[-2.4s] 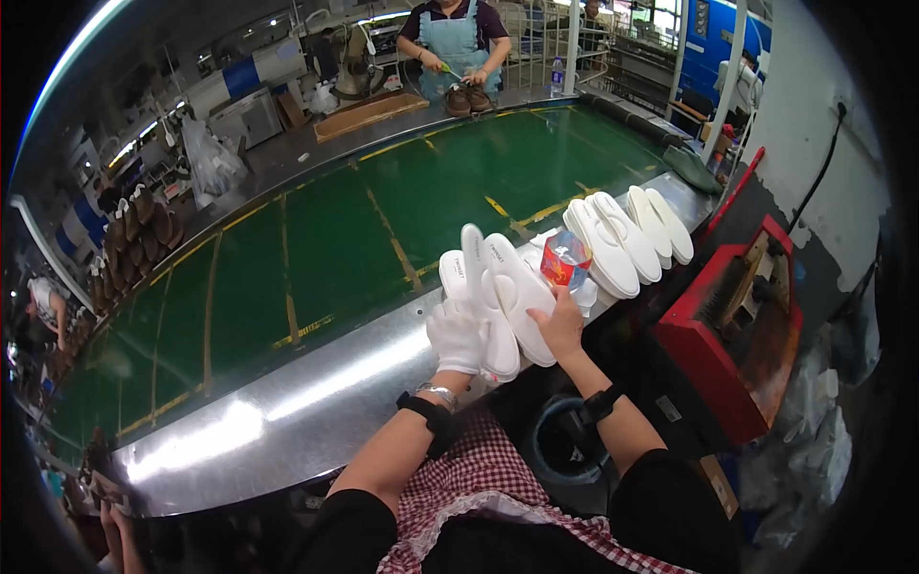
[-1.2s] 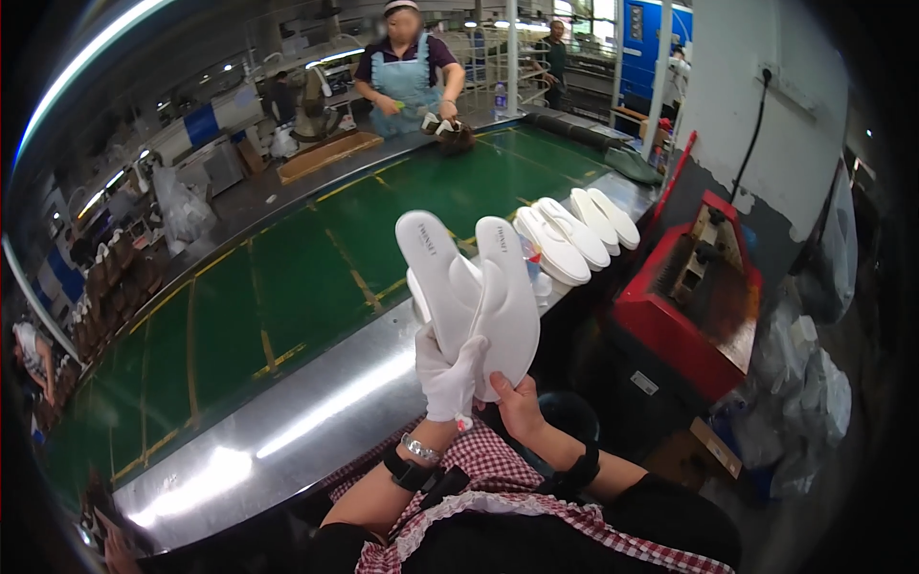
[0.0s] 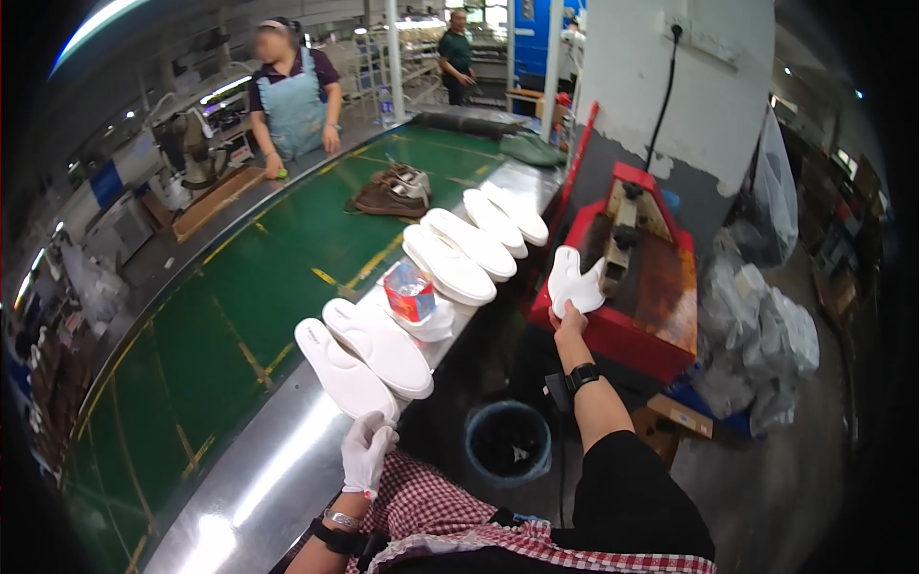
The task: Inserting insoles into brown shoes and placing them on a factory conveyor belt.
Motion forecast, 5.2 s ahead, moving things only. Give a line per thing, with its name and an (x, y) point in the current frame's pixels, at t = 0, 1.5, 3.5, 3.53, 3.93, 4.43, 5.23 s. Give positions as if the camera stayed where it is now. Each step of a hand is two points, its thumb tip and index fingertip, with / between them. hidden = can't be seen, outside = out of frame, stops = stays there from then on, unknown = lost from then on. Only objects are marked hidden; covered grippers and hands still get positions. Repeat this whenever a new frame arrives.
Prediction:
white insole: (564, 278) (197, 466) (186, 511) (186, 510) (197, 511) (189, 517) (151, 487)
white insole: (586, 287) (231, 439) (214, 473) (216, 472) (222, 483) (213, 486) (183, 479)
brown lace-up shoe: (388, 199) (388, 199) (274, 448) (275, 448) (274, 447) (262, 453) (258, 458)
left hand: (387, 429)/(382, 415) (255, 484)/(244, 476) (250, 521)/(237, 508) (252, 522)/(238, 509) (250, 524)/(238, 513) (241, 527)/(228, 516) (198, 521)/(150, 508)
right hand: (566, 296)/(561, 301) (289, 454)/(288, 456) (280, 438)/(255, 433) (277, 438)/(256, 432) (249, 427)/(250, 424) (278, 429)/(273, 415) (318, 429)/(313, 423)

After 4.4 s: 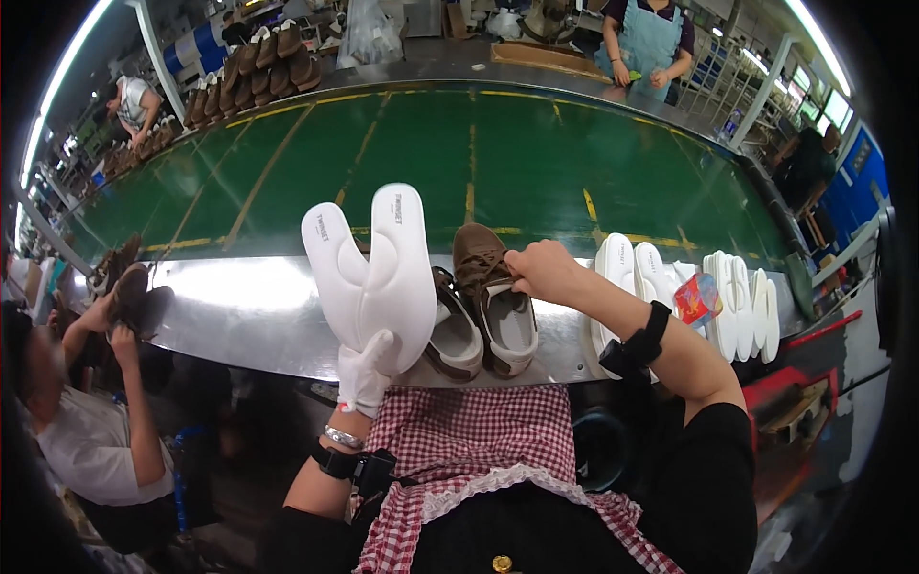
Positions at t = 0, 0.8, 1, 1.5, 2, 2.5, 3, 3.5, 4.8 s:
white insole: (337, 273) (342, 217) (348, 216) (445, 213) (483, 235) (432, 230) (432, 241) (431, 243) (444, 268)
white insole: (402, 273) (397, 246) (394, 256) (475, 272) (530, 348) (471, 348) (457, 347) (466, 352) (468, 357)
brown lace-up shoe: (451, 330) (451, 330) (451, 330) (451, 330) (416, 312) (413, 313) (415, 320) (414, 322) (431, 328)
brown lace-up shoe: (495, 297) (494, 300) (476, 283) stops
left hand: (389, 332)/(380, 307) (363, 293)/(310, 232) (362, 293)/(326, 232) (419, 285)/(430, 248) (442, 293)/(443, 266) (440, 289)/(437, 291) (440, 300)/(439, 300) (435, 305)/(435, 297) (402, 294)/(417, 294)
right hand: (516, 289)/(524, 274) (543, 322)/(545, 313) (569, 249)/(572, 249) (501, 310)/(476, 266) (530, 379)/(536, 323) (476, 385)/(497, 349) (469, 378)/(482, 366) (474, 391)/(484, 385) (504, 319)/(480, 265)

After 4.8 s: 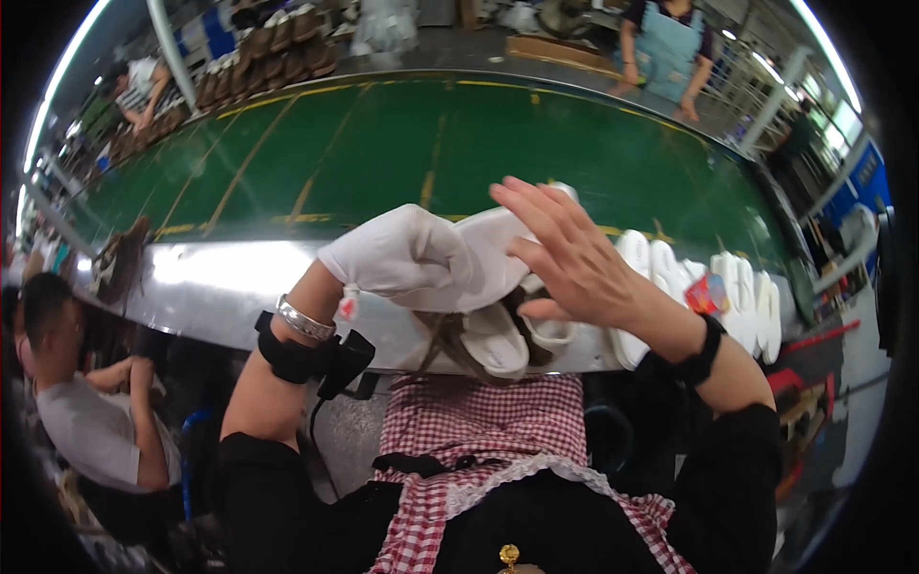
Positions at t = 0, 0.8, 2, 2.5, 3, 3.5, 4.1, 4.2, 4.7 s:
white insole: (485, 255) (565, 340) (542, 308) (538, 319) (545, 344) (549, 343) (544, 347) (544, 350) (569, 316)
brown lace-up shoe: (546, 327) (525, 294) (520, 290) (519, 290) (525, 288) (525, 288) (523, 284) (522, 286) (540, 278)
left hand: (443, 280)/(458, 280) (537, 276)/(525, 265) (535, 284)/(531, 277) (533, 286)/(528, 277) (532, 288)/(531, 278) (535, 288)/(533, 280) (534, 289)/(535, 281) (533, 289)/(534, 282) (557, 296)/(556, 272)
right hand: (536, 306)/(522, 255) (545, 341)/(563, 323) (550, 334)/(553, 330) (546, 339)/(551, 334) (557, 353)/(553, 340) (564, 341)/(557, 330) (560, 350)/(561, 350) (558, 351)/(559, 351) (594, 295)/(593, 282)

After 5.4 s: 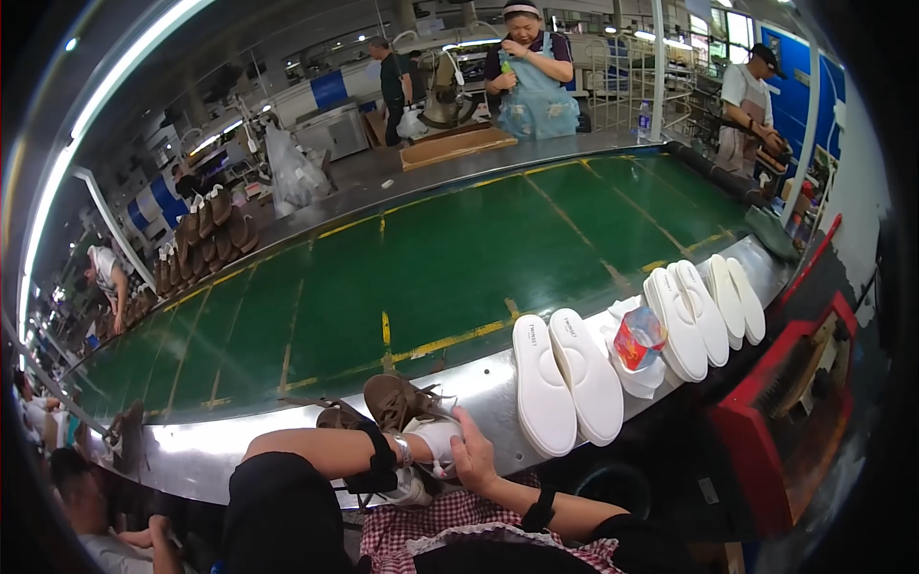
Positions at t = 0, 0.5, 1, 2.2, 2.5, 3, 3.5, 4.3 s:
brown lace-up shoe: (352, 426) (352, 426) (358, 460) (377, 447) (377, 444) (375, 439) (378, 456) (381, 447)
brown lace-up shoe: (414, 419) (403, 433) (433, 419) (433, 419) (433, 419) (433, 419) (432, 427) (452, 419)
left hand: (459, 459)/(463, 448) (462, 465)/(470, 442) (373, 450)/(359, 438) (436, 483)/(431, 478) (436, 493)/(434, 489) (432, 478)/(436, 475) (399, 487)/(362, 461) (436, 491)/(436, 483)
right hand: (451, 440)/(457, 412) (450, 449)/(456, 419) (405, 497)/(404, 473) (420, 495)/(417, 475) (419, 498)/(417, 481) (415, 485)/(413, 462) (482, 445)/(482, 433) (483, 460)/(485, 450)

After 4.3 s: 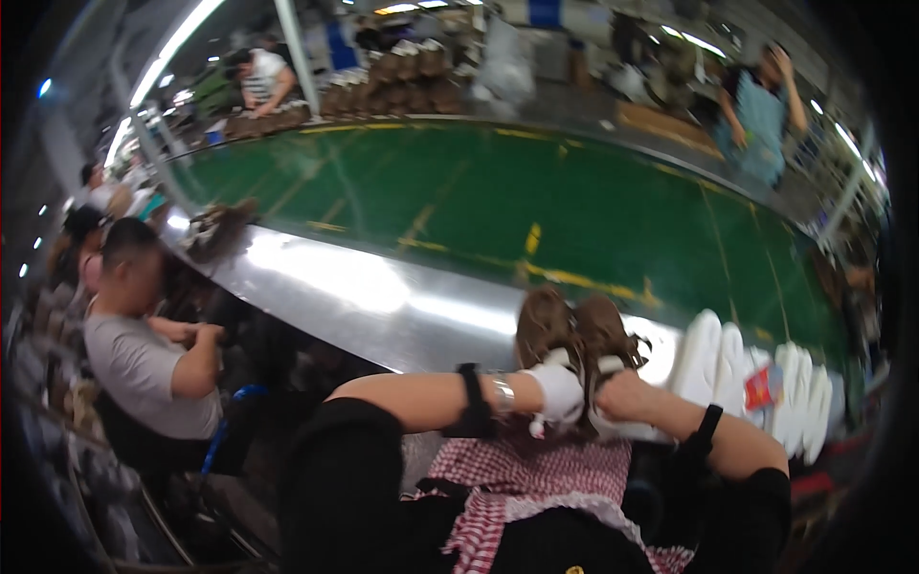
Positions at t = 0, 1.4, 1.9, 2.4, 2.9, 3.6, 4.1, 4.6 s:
white insole: hidden hidden hidden (600, 389) (597, 200) (561, 221) stops
brown lace-up shoe: (550, 352) (541, 348) (553, 353) (558, 357) (566, 178) (532, 216) stops
brown lace-up shoe: (610, 359) (601, 353) (612, 357) (599, 360) (595, 197) (563, 219) stops
left hand: (555, 420)/(554, 412) (557, 395)/(566, 382) (561, 404)/(568, 392) (575, 421)/(561, 404) (580, 241)/(568, 231) (590, 453)/(617, 409) (622, 423)/(638, 400) (631, 425)/(649, 402)
right hand: (602, 411)/(609, 403) (612, 407)/(608, 399) (604, 398)/(603, 390) (614, 367)/(610, 357) (596, 407)/(613, 384) (585, 366)/(588, 355) (564, 355)/(558, 346) (590, 347)/(587, 335)

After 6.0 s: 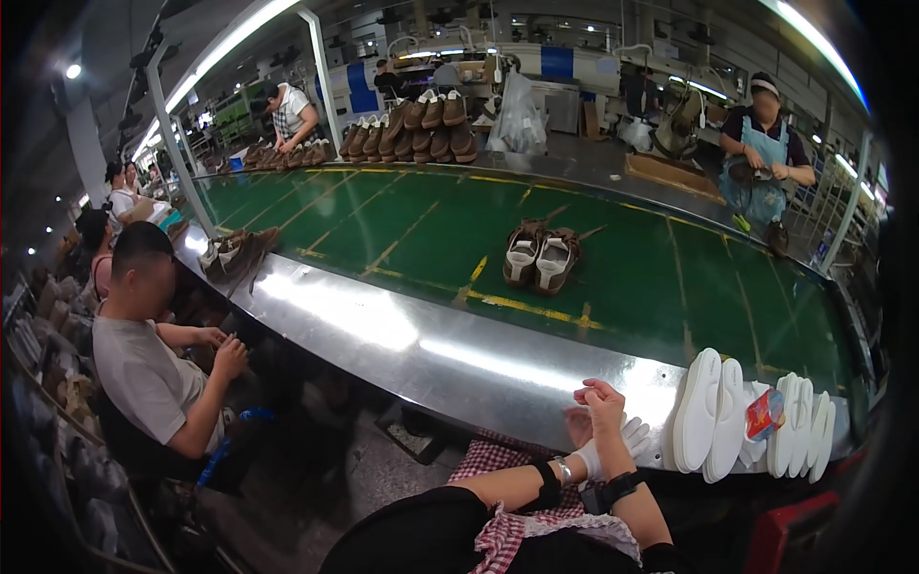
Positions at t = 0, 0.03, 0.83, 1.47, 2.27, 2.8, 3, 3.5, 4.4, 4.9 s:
left hand: (623, 432)/(638, 415) (623, 432)/(638, 415) (627, 460)/(644, 438) (630, 464)/(647, 440) (604, 401)/(609, 385) (609, 420)/(608, 412) (613, 421)/(613, 414) (613, 423)/(612, 419) (609, 396)/(616, 402) (628, 407)/(644, 397)
right hand: (588, 392)/(583, 383) (587, 392)/(583, 383) (582, 386)/(580, 376) (588, 388)/(585, 383) (630, 400)/(629, 377) (620, 415)/(615, 394) (625, 416)/(620, 397) (625, 420)/(621, 401) (624, 399)/(627, 394) (594, 373)/(594, 381)

